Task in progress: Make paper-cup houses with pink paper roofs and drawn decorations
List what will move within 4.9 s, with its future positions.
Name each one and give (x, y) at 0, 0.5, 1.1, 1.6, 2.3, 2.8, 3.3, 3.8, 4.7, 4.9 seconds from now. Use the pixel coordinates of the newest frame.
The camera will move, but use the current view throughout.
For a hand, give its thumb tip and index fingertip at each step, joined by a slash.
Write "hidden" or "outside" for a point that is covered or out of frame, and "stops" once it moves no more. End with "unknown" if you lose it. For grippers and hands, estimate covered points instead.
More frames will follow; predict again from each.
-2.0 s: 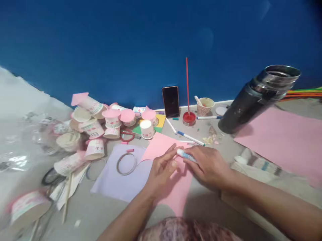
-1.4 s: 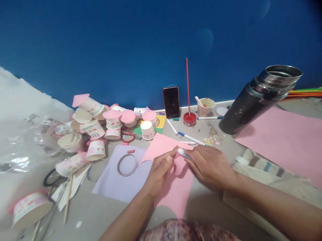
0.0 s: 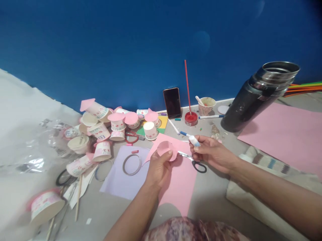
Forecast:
white and blue glue tube: (194, 141) (198, 156) (200, 150) (198, 153) (198, 155) (197, 156) (196, 158) (196, 140) (208, 122) (207, 124)
pink paper cone roof: (167, 151) (179, 157) (181, 161) (183, 163) (181, 157) (181, 157) (184, 159) (168, 151) (170, 150) (165, 149)
left hand: (175, 150)/(170, 146) (185, 156)/(180, 150) (180, 156)/(176, 157) (183, 157)/(181, 156) (177, 154)/(176, 163) (177, 154)/(176, 163) (178, 154)/(180, 158) (171, 146)/(167, 159) (164, 163)/(166, 142) (164, 158)/(163, 141)
right hand: (192, 149)/(192, 145) (184, 155)/(189, 158) (184, 156)/(189, 158) (184, 155)/(190, 159) (185, 155)/(189, 157) (187, 155)/(190, 158) (188, 156)/(191, 160) (191, 142)/(191, 146) (204, 130)/(209, 133) (206, 136)/(210, 140)

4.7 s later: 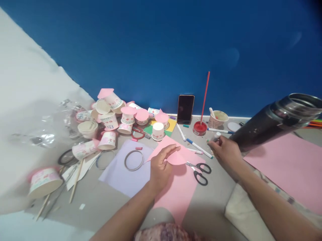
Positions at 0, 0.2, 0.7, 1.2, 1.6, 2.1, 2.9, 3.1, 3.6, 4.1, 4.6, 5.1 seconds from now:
pink paper cone roof: (177, 155) (172, 153) (189, 163) (191, 168) (191, 170) (187, 164) stops
decorated white paper cup without roof: (158, 131) (158, 131) (158, 131) (158, 131) (158, 131) (158, 131) (155, 133) (173, 144) (201, 143) (189, 136) (167, 135) (171, 138)
left hand: (169, 166)/(175, 147) (170, 162)/(173, 145) (178, 154)/(179, 146) (190, 162)/(193, 167) (194, 171)/(200, 176) (171, 152)/(168, 147) (151, 129)/(151, 121) (168, 138)/(171, 128) (196, 140)/(191, 127) (185, 142)/(186, 146) (163, 139)/(162, 138) (168, 141)/(168, 139)
right hand: (212, 143)/(216, 147) (214, 150)/(217, 155) (197, 164)/(200, 169) (200, 163)/(200, 169) (198, 167)/(197, 173) (202, 156)/(204, 152) (204, 153)/(202, 157) (202, 154)/(201, 160) (214, 151)/(211, 160) (210, 149)/(203, 158) (213, 148)/(211, 154) (223, 150)/(226, 157)

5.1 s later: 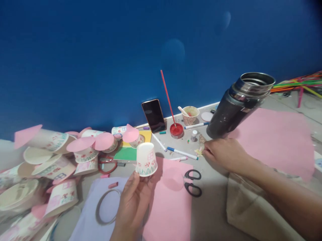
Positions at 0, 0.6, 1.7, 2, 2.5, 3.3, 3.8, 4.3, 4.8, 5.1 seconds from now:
white and blue glue tube: (194, 135) (194, 135) (187, 149) (186, 160) (185, 167) (178, 170) (180, 184) (183, 167) (183, 189) (184, 178)
decorated white paper cup without roof: (146, 159) (150, 159) (147, 177) (154, 177) (160, 185) (152, 178) (156, 179) (156, 181) (156, 183) (158, 179)
left hand: (141, 168)/(142, 163) (141, 168)/(142, 158) (127, 178)/(132, 187) (136, 178)/(139, 189) (143, 181)/(143, 190) (143, 172)/(147, 168) (138, 179)/(144, 186) unknown
right hand: (205, 148)/(211, 153) (206, 145)/(208, 151) (183, 151)/(182, 146) (183, 160)/(180, 160) (180, 167)/(177, 170) (178, 170)/(173, 170) (172, 186)/(169, 185) (180, 165)/(177, 167) (178, 188)/(176, 191) (181, 177)/(177, 179)

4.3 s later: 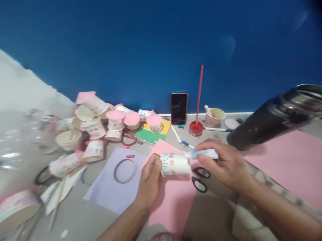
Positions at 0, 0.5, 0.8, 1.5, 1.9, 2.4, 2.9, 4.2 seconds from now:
white and blue glue tube: (203, 155) (200, 172) (203, 163) (205, 164) (208, 153) (203, 163) (200, 165) (203, 159)
decorated white paper cup without roof: (172, 161) (171, 162) (170, 162) (175, 166) (175, 167) (171, 162) (176, 165) (179, 169)
right hand: (201, 152)/(198, 153) (195, 170)/(193, 171) (200, 162)/(197, 162) (199, 165)/(196, 164) (205, 153)/(202, 155) (199, 161)/(195, 162) (196, 165)/(191, 162) (201, 158)/(198, 159)

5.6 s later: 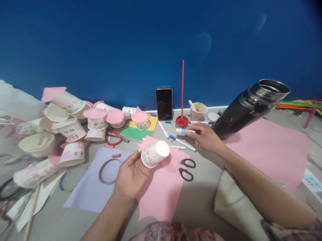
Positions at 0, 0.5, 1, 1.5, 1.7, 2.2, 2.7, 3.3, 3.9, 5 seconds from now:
white and blue glue tube: (185, 131) (185, 136) (185, 136) (185, 136) (185, 136) (185, 136) (185, 136) (185, 136) hidden (174, 149)
pink paper cone roof: (172, 163) (170, 163) (170, 153) (181, 133) (183, 136) (186, 139) (184, 142) (175, 164) (161, 164) (163, 150)
decorated white paper cup without roof: (155, 154) (148, 148) (147, 147) (151, 150) (158, 158) (155, 161) (153, 167) (162, 185) stops
left hand: (139, 151)/(143, 144) (134, 150)/(133, 147) (133, 149)/(131, 148) (137, 151)/(134, 150) (144, 151)/(146, 149) (145, 149)/(147, 157) (148, 150)/(146, 159) (160, 173)/(160, 151) (150, 157)/(153, 147) (156, 144)/(162, 139)
right hand: (187, 131)/(185, 132) (176, 167)/(169, 155) (170, 158)/(165, 150) (187, 123)/(174, 130) (182, 129)/(178, 133) (181, 136)/(180, 138) (179, 139)/(178, 139) (171, 156)/(172, 154) (179, 140)/(179, 142) (176, 151)/(174, 149)

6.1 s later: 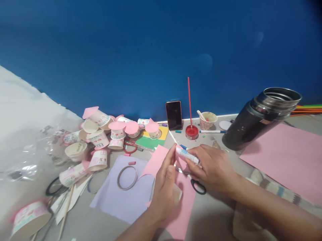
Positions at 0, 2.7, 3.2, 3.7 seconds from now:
right hand: (186, 157)/(189, 157) (187, 163)/(185, 162) stops

